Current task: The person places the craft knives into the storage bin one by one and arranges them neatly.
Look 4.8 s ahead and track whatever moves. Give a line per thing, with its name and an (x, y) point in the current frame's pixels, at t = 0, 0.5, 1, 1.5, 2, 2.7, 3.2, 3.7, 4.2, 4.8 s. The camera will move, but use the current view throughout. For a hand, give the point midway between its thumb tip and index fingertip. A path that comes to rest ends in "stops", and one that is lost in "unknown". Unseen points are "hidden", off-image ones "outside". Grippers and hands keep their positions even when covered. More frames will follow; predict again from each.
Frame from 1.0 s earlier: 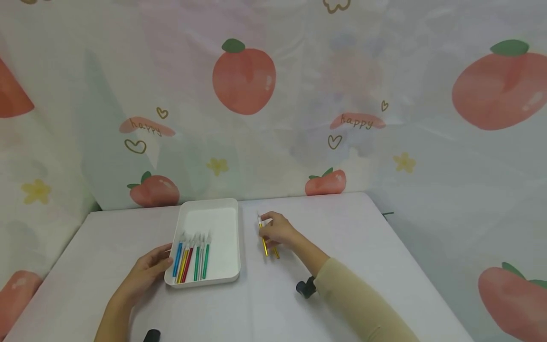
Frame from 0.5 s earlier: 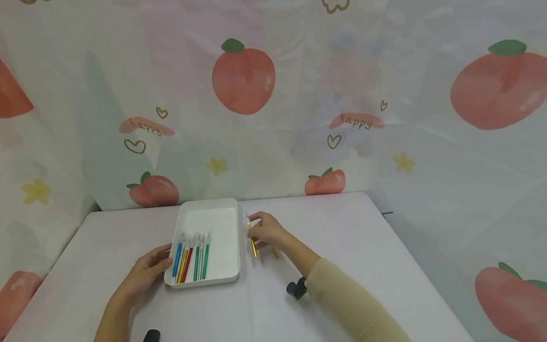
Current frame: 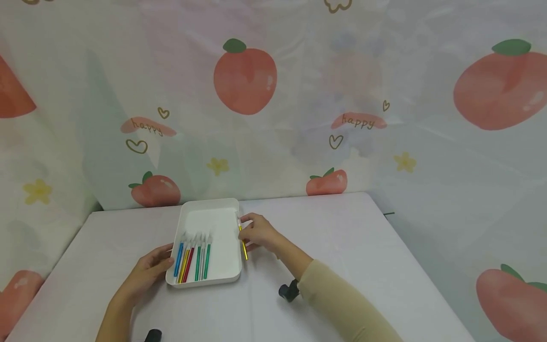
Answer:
gold craft knife: (243, 240) (233, 242) (222, 247) (213, 250) (210, 258) stops
right hand: (249, 229) (239, 233) (229, 237) (226, 238) (222, 245) (226, 234) (265, 222) (283, 225) (284, 229) (281, 232)

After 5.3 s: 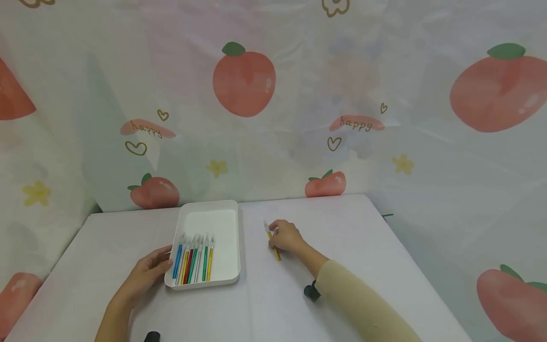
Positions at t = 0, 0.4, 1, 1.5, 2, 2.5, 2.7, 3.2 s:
gold craft knife: (273, 242) (272, 242) (263, 243) (255, 244) (245, 242) (234, 243) (230, 243) (225, 246)
right hand: (280, 236) (278, 235) (269, 236) (261, 235) (251, 234) (241, 237) (238, 238) (233, 237)

